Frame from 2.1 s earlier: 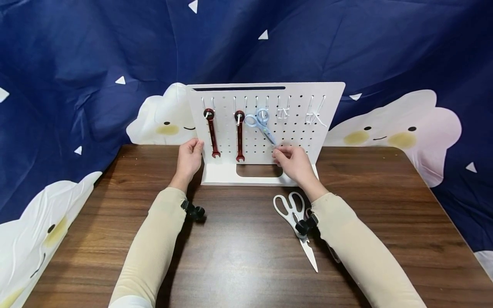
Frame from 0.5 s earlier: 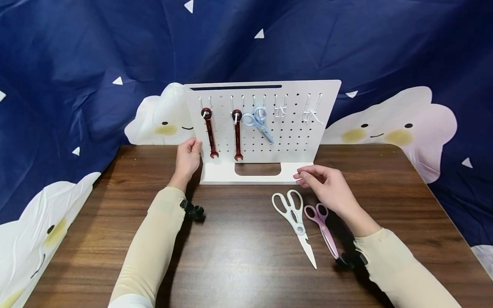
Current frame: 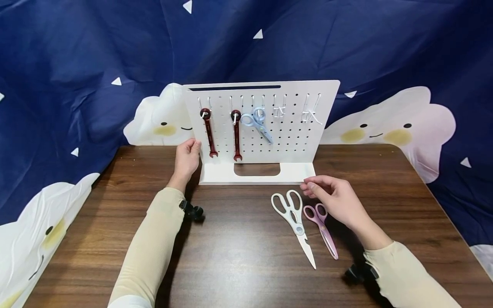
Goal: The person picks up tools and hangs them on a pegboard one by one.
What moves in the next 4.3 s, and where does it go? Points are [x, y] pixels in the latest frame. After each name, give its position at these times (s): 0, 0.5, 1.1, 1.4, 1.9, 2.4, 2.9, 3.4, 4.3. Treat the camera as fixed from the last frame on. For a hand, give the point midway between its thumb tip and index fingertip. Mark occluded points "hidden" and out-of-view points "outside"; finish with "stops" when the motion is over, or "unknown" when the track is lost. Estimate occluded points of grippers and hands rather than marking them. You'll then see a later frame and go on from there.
right hand: [312, 184] [315, 194] [322, 206] [324, 212] [328, 223] [329, 226] [329, 233] [329, 234] [329, 222]

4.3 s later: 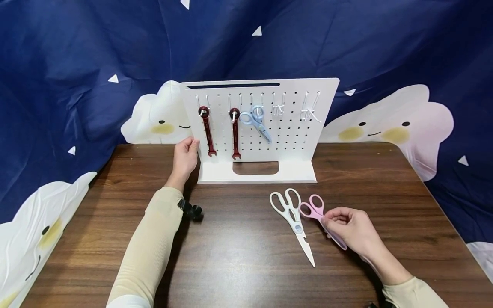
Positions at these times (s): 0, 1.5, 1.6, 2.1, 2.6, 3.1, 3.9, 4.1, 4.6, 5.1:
small pink scissors: [320, 217] [305, 184] [305, 184] [301, 174] [294, 160] [288, 145] [284, 133] [283, 133] [278, 128] [276, 126]
right hand: [328, 221] [312, 187] [311, 186] [308, 176] [303, 163] [297, 148] [293, 136] [291, 135] [287, 129] [287, 132]

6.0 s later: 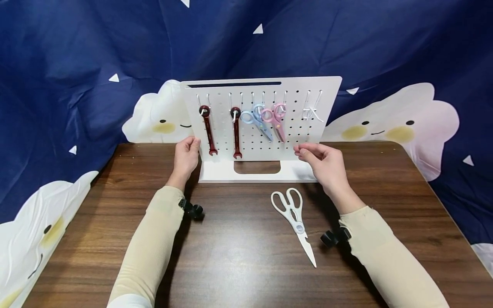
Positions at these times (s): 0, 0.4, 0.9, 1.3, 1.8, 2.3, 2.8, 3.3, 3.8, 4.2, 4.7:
large white kitchen scissors: [298, 226] [298, 226] [298, 226] [298, 226] [298, 226] [298, 226] [298, 226] [297, 226] [297, 225] [299, 220] [305, 206]
right hand: [304, 148] [309, 159] [313, 172] [317, 179] [319, 190] [315, 208] [308, 222] [304, 227] [304, 233] [302, 226] [308, 211]

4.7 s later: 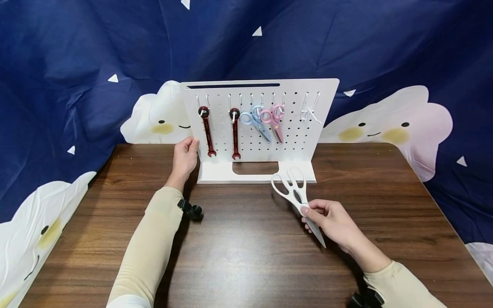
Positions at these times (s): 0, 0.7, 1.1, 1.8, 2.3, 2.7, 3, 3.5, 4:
large white kitchen scissors: [303, 206] [307, 190] [314, 180] [322, 169] [320, 167] [315, 159] [311, 153] [306, 147] [303, 144]
right hand: [306, 211] [309, 195] [316, 184] [324, 171] [322, 170] [317, 163] [314, 157] [309, 149] [310, 148]

